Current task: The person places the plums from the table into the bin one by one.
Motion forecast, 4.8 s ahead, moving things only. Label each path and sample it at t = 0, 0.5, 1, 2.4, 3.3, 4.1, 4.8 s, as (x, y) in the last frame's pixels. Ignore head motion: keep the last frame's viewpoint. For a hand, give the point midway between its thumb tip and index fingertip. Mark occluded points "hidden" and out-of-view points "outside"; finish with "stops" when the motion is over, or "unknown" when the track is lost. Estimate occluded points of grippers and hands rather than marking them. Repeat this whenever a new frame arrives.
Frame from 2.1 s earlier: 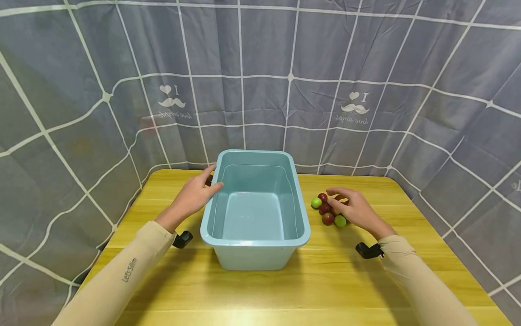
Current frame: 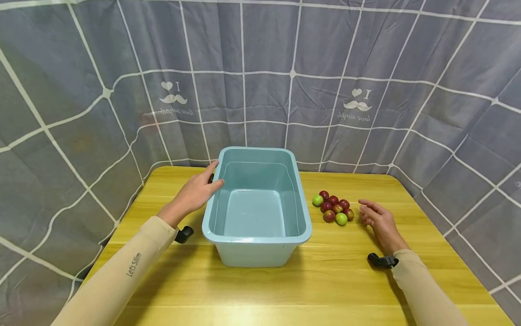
red and yellow plum: (350, 215) (350, 215) (350, 215) (350, 215) (350, 215) (350, 215) (355, 199)
right hand: (358, 204) (354, 208) (352, 210) (348, 212) (348, 213) (350, 211) (357, 198)

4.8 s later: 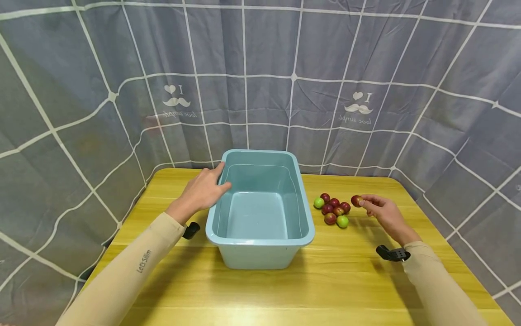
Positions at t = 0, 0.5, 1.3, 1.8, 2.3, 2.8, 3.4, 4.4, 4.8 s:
red and yellow plum: (357, 201) (356, 182) (346, 154) (318, 148) (297, 145) (283, 146) (274, 154) (263, 163) (264, 165)
right hand: (358, 200) (355, 181) (342, 153) (317, 146) (294, 145) (281, 145) (270, 152) (257, 161) (255, 164)

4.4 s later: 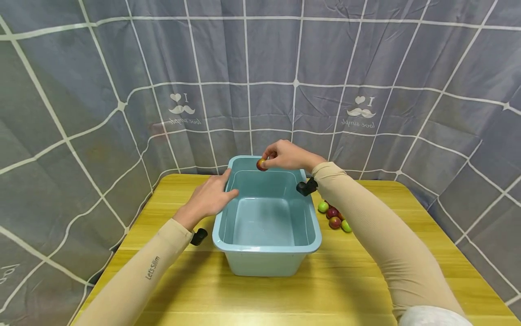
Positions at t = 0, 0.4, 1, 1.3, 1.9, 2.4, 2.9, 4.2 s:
red and yellow plum: (262, 165) (263, 167) (249, 209) stops
right hand: (259, 165) (258, 168) (257, 171) (261, 170) (286, 165) (318, 173) (334, 183) (351, 204)

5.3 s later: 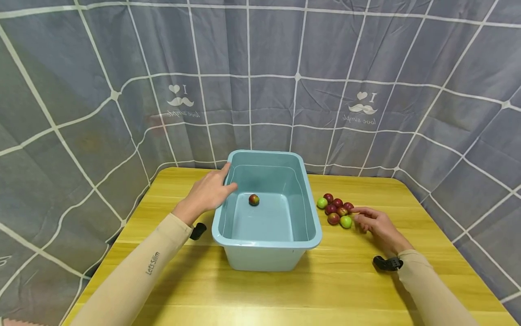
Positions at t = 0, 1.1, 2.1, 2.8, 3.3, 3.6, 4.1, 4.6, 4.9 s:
green plum: (346, 222) (346, 222) (347, 222) (349, 221) (351, 218) (352, 207) (347, 183) (336, 166) (328, 161)
right hand: (351, 214) (347, 220) (347, 221) (348, 220) (351, 217) (353, 206) (348, 184) (336, 166) (328, 161)

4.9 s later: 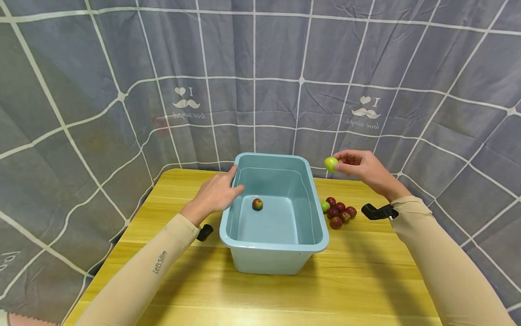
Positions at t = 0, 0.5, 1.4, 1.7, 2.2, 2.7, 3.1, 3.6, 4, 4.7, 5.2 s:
green plum: (331, 164) (320, 156) (298, 151) (294, 150) (282, 149) (270, 155) (265, 165) (264, 174) (266, 183) (283, 240) hidden
right hand: (332, 164) (319, 156) (297, 152) (293, 151) (281, 150) (269, 157) (263, 167) (262, 176) (263, 179) (267, 175) (282, 174)

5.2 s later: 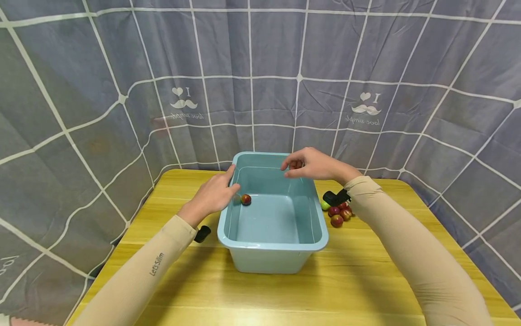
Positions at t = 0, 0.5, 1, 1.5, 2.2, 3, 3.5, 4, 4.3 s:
right hand: (281, 174) (296, 178) (317, 178) (334, 184) (343, 193) (354, 200) (357, 201) stops

